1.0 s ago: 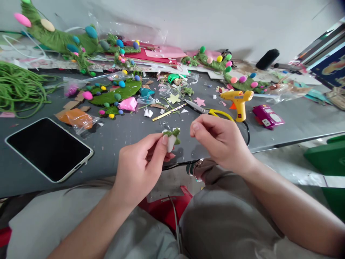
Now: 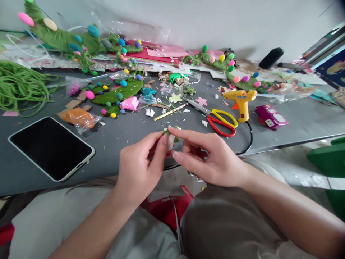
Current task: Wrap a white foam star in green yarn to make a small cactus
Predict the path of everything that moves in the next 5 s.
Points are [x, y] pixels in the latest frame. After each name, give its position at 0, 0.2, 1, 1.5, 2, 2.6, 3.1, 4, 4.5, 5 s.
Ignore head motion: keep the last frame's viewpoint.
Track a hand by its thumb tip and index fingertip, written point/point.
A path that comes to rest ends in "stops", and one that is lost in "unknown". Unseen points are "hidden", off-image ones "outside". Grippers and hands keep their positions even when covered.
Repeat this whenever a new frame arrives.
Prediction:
white foam star partly wrapped in green yarn: [171, 140] [170, 140] [176, 144] [170, 142] [173, 142] [177, 140] [172, 136] [125, 121] [155, 141] [155, 142]
left hand: [168, 141]/[170, 140] [168, 140]/[171, 140] [174, 145]/[175, 146] [169, 141]/[171, 145] [171, 142]/[173, 142] [172, 143]/[175, 140] [175, 142]/[170, 131] [116, 121]/[120, 114] [151, 135]/[154, 135] [100, 103]/[108, 97]
right hand: [177, 159]/[166, 132] [174, 160]/[166, 132] [188, 140]/[176, 139] [181, 158]/[166, 134] [181, 140]/[170, 136] [192, 117]/[205, 134] [180, 138]/[178, 136] [204, 82]/[210, 91] [176, 113]/[175, 114] [172, 116]/[181, 125]

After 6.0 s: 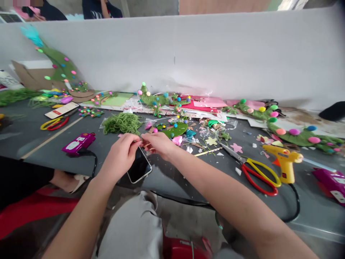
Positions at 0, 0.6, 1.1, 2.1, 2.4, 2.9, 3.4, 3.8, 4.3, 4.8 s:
white foam star partly wrapped in green yarn: [191, 175] [191, 175] [191, 175] [191, 175] [191, 175] [192, 174] [193, 174] [193, 173] [199, 170] [202, 167]
strand of green yarn: [141, 140] [149, 144] [167, 153] [225, 182] [231, 183] [218, 181] [208, 180] [208, 182] [207, 176] [208, 167]
left hand: [140, 143]/[140, 145] [136, 118]/[137, 120] [134, 115]/[133, 112] [216, 172]/[212, 163] [207, 171]/[205, 170] [202, 176]/[206, 178] [194, 174]/[189, 166] [194, 177]/[187, 171] [199, 172]/[194, 168] [201, 174]/[203, 163]
right hand: [137, 134]/[142, 143] [154, 149]/[156, 155] [276, 118]/[280, 126] [214, 167]/[213, 169] [225, 166]/[227, 173] [207, 184]/[201, 171] [205, 173]/[206, 177] [206, 172]/[206, 174] [205, 169]/[206, 172] [211, 169]/[207, 168]

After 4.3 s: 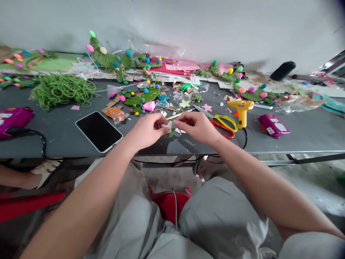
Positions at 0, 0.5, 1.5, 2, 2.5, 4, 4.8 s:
white foam star partly wrapped in green yarn: [171, 129] [173, 125] [172, 118] [173, 130] [176, 140] [179, 133] [178, 124]
strand of green yarn: [177, 129] [178, 122] [177, 119] [178, 131] [177, 137] [180, 129] [182, 123]
left hand: [170, 129]/[166, 127] [172, 129]/[173, 119] [174, 118]/[173, 111] [175, 128]/[174, 117] [178, 141]/[177, 131] [181, 134]/[173, 125] [177, 123]/[162, 115]
right hand: [175, 123]/[176, 127] [180, 122]/[178, 124] [181, 122]/[177, 122] [182, 133]/[180, 136] [181, 137]/[179, 139] [179, 123]/[184, 132] [185, 122]/[185, 123]

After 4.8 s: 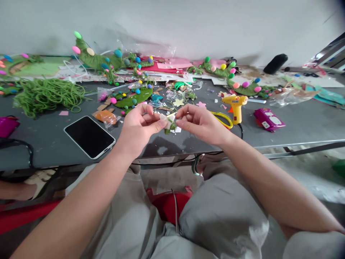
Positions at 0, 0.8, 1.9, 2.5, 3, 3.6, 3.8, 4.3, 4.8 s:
white foam star partly wrapped in green yarn: [170, 124] [177, 132] [181, 136] [178, 131] [183, 139] [178, 137] [177, 135] [180, 133] [182, 139]
strand of green yarn: [174, 124] [179, 131] [182, 135] [182, 129] [187, 139] [180, 136] [180, 133] [184, 132] [183, 137]
left hand: [169, 124]/[152, 116] [177, 136]/[173, 130] [184, 141]/[177, 133] [180, 128]/[164, 125] [186, 138]/[171, 131] [175, 138]/[173, 133] [177, 134]/[168, 130] [179, 132]/[166, 126] [178, 140]/[176, 135]
right hand: [176, 123]/[177, 123] [182, 132]/[181, 135] [182, 131]/[183, 136] [192, 131]/[184, 135] [190, 135]/[185, 139] [187, 137]/[182, 138] [189, 136]/[182, 139] [191, 135]/[187, 138] [188, 134]/[186, 137]

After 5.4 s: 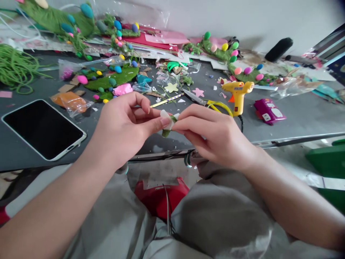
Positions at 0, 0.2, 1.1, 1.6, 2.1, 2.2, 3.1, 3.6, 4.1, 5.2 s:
white foam star partly wrapped in green yarn: [169, 122] [168, 121] [170, 120] [177, 137] [171, 129] [170, 129] [169, 122] [175, 130] [171, 133] [175, 140]
strand of green yarn: [173, 120] [174, 120] [176, 118] [180, 135] [173, 128] [172, 127] [173, 119] [179, 128] [174, 131] [176, 138]
left hand: [168, 121]/[147, 117] [166, 118]/[143, 114] [168, 119]/[144, 115] [176, 137]/[166, 132] [165, 133]/[162, 128] [165, 132]/[160, 127] [168, 123]/[148, 120] [174, 130]/[155, 123] [168, 136]/[163, 130] [172, 141]/[169, 134]
right hand: [188, 128]/[174, 135] [191, 126]/[179, 129] [194, 122]/[180, 128] [182, 126]/[178, 130] [173, 122]/[173, 130] [172, 122]/[172, 129] [186, 126]/[177, 129] [190, 127]/[181, 133] [179, 128]/[177, 131] [184, 132]/[178, 136]

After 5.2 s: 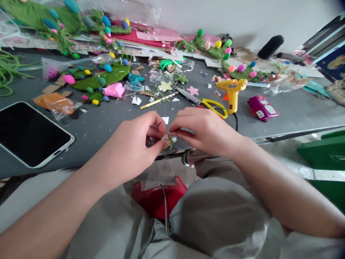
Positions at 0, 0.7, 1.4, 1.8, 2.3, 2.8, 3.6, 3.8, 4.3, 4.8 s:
white foam star partly wrapped in green yarn: [169, 141] [164, 131] [163, 134] [164, 134] [163, 142] [164, 133] [161, 139] [160, 132] [164, 145] [160, 134]
strand of green yarn: [170, 138] [169, 129] [166, 132] [169, 131] [166, 139] [169, 132] [165, 137] [165, 131] [168, 142] [164, 133]
left hand: [166, 141]/[162, 135] [165, 130]/[145, 126] [166, 134]/[153, 127] [168, 132]/[148, 126] [164, 142]/[157, 134] [167, 133]/[152, 124] [163, 141]/[156, 131] [164, 133]/[151, 124] [166, 144]/[157, 134] [162, 134]/[152, 125]
right hand: [178, 132]/[173, 137] [180, 133]/[173, 137] [175, 134]/[173, 139] [180, 133]/[173, 139] [173, 136]/[173, 141] [181, 135]/[173, 140] [170, 136]/[173, 142] [173, 136]/[171, 142] [175, 136]/[172, 141] [175, 139]/[170, 144]

